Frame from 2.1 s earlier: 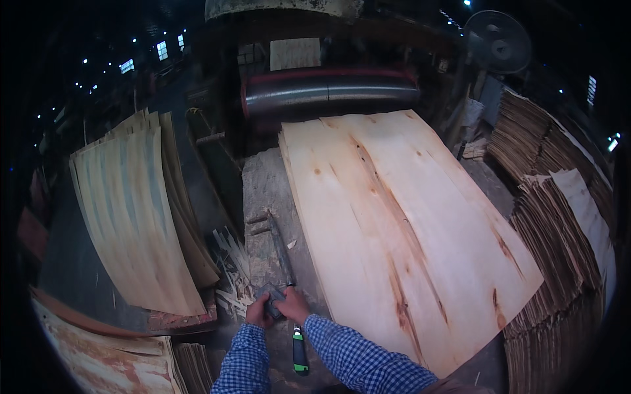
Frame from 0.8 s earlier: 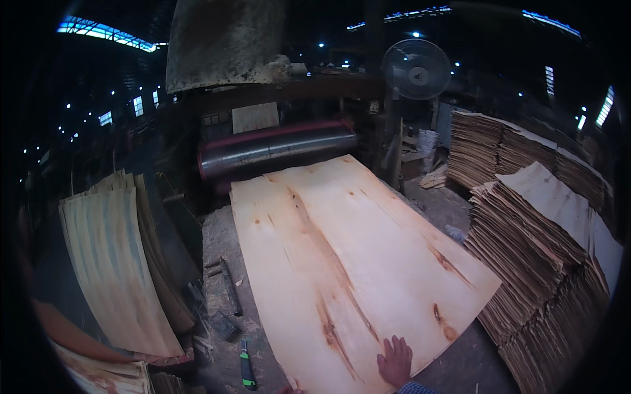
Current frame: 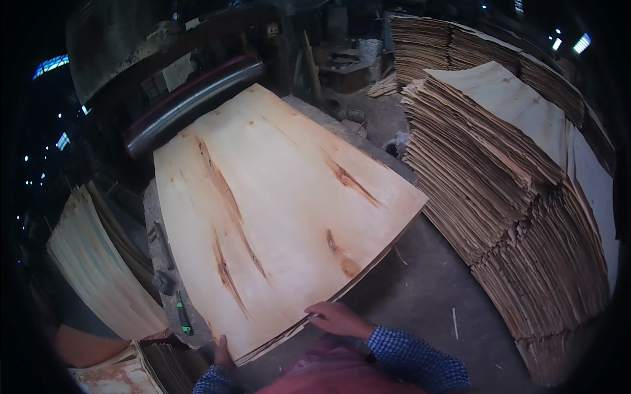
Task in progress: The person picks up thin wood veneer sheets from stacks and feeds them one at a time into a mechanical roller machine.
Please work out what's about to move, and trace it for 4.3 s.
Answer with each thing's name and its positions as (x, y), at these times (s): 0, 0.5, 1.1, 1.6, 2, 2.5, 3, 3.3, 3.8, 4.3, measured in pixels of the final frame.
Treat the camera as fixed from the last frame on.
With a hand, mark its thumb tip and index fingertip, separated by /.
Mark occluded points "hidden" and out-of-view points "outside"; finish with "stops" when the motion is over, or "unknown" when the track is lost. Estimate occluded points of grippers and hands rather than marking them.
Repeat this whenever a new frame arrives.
veneer sheet with brown knot streaks: (276, 212) (259, 198) (252, 188) (252, 195) (250, 219) (218, 250) stops
left hand: (223, 335)/(235, 333) (217, 343)/(219, 346) (255, 352)/(262, 344) (260, 347)/(263, 333) (255, 347)/(262, 340) (277, 357)/(284, 353) outside outside outside unknown
right hand: (312, 320)/(309, 311) (385, 205)/(386, 187) (370, 181)/(373, 171) (374, 173)/(373, 182) (372, 180)/(368, 192) (369, 160)/(374, 142) outside outside unknown

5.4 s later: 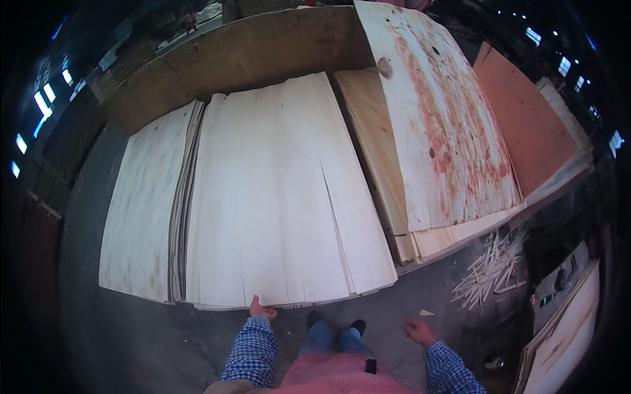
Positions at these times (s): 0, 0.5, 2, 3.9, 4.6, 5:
pale cracked veneer sheet: (276, 192) (265, 187) (296, 339) (550, 363) (542, 356) (563, 335)
left hand: (255, 294)/(265, 297) (252, 292)/(260, 291) outside (514, 375)/(513, 375) (508, 387)/(502, 389) (497, 382)/(492, 380)
right hand: (405, 328)/(405, 326) (401, 325)/(402, 323) outside/(406, 386) unknown

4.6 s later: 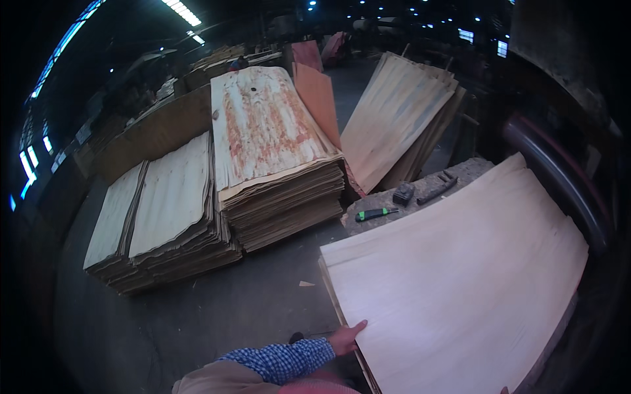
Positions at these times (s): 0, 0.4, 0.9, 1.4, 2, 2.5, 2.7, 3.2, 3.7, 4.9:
pale cracked veneer sheet: (463, 291) (407, 150) stops
red-stained veneer sheet: (264, 123) (264, 123) (264, 123) (262, 130) (257, 129) (254, 120) (258, 100) (239, 74) (218, 76) (322, 27)
left hand: (363, 323)/(366, 332) (300, 292)/(307, 298) (237, 220)/(244, 222) (239, 195)/(245, 202) (234, 186)/(236, 185) (211, 150)/(210, 148) (207, 136)/(207, 136) (210, 88)/(211, 90) (206, 81)/(213, 83) (260, 133)/(279, 142)
right hand: (510, 387)/(515, 384) (446, 321)/(460, 313) (297, 195)/(300, 191) (303, 180)/(303, 180) (301, 160)/(303, 159) (286, 147)/(289, 147) (284, 141)/(283, 143) (227, 92)/(232, 85) (214, 63)/(216, 60) outside

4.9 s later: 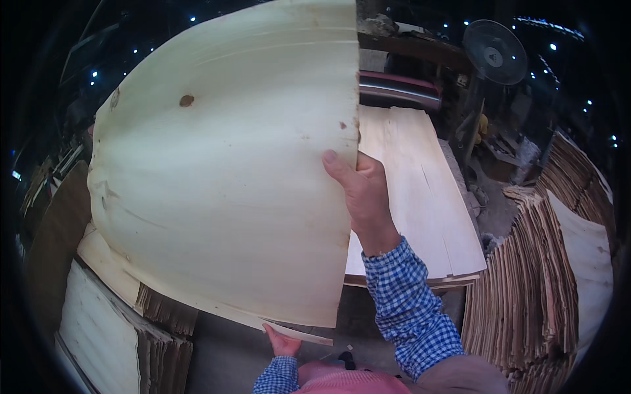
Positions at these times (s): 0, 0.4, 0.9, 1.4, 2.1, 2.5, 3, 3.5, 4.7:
red-stained veneer sheet: (232, 163) (360, 155) (397, 190) (381, 202) (364, 168) (374, 127) (372, 159) (369, 149) hidden
left hand: (261, 324)/(278, 313) (280, 300)/(295, 292) (293, 245)/(295, 247) (328, 313)/(338, 312) (286, 218)/(290, 212) (302, 132)/(311, 135) (315, 242)/(311, 236) (313, 210)/(310, 198) (180, 206)/(180, 208)
right hand: (330, 152)/(317, 154) (499, 199)/(491, 187) (472, 271)/(467, 264) (470, 264)/(466, 258) (450, 230)/(453, 221) (448, 174)/(445, 171) (442, 203)/(443, 196) (418, 166)/(418, 166) (194, 131)/(194, 120)

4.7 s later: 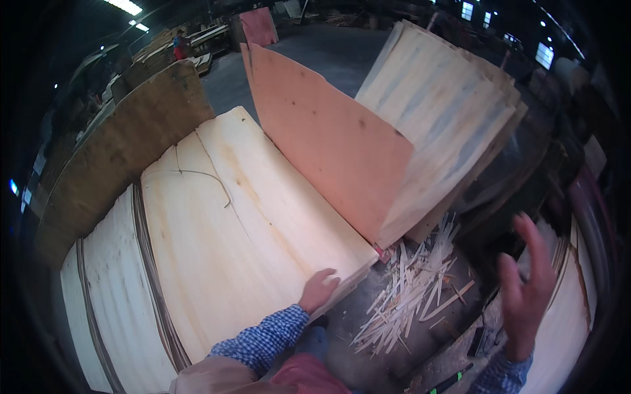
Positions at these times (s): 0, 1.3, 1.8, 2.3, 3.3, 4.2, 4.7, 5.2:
salmon-pink veneer sheet: (325, 138) (572, 248) hidden hidden hidden (584, 324) (584, 324) hidden
left hand: (340, 282)/(336, 276) (322, 134)/(409, 160) unknown

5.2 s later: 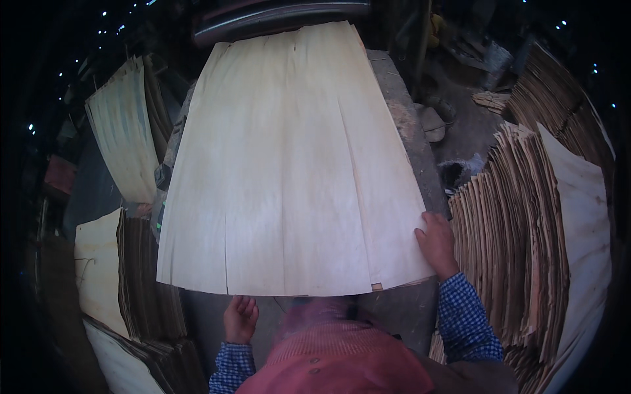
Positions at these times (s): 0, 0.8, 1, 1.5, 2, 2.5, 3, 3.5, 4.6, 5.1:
pale cracked veneer sheet: (291, 163) (264, 162) (218, 140) (268, 66) (244, 41) (244, 41) hidden hidden hidden hidden
plain pale veneer sheet: hidden hidden hidden (297, 202) (297, 202) (253, 169) (283, 147) (273, 94) (256, 32) (256, 32)
pale veneer sheet with small knots: hidden hidden hidden hidden hidden hidden hidden (291, 243) (272, 158) (285, 155)
left hand: (236, 295)/(241, 300) (209, 293)/(223, 277) (186, 273)/(195, 245) (238, 122)/(242, 117) (255, 199)/(263, 197) (215, 278)/(234, 260) (236, 273)/(243, 260) (193, 194)/(200, 177) (254, 304)/(277, 310) (225, 272)/(233, 260)
right hand: (419, 232)/(427, 216) (347, 248)/(338, 243) (365, 201)/(347, 194) (396, 223)/(404, 205) (427, 219)/(436, 208) (439, 208)/(436, 194) (422, 212)/(412, 207) (448, 123)/(426, 117) (428, 176)/(408, 167) (421, 222)/(412, 213)

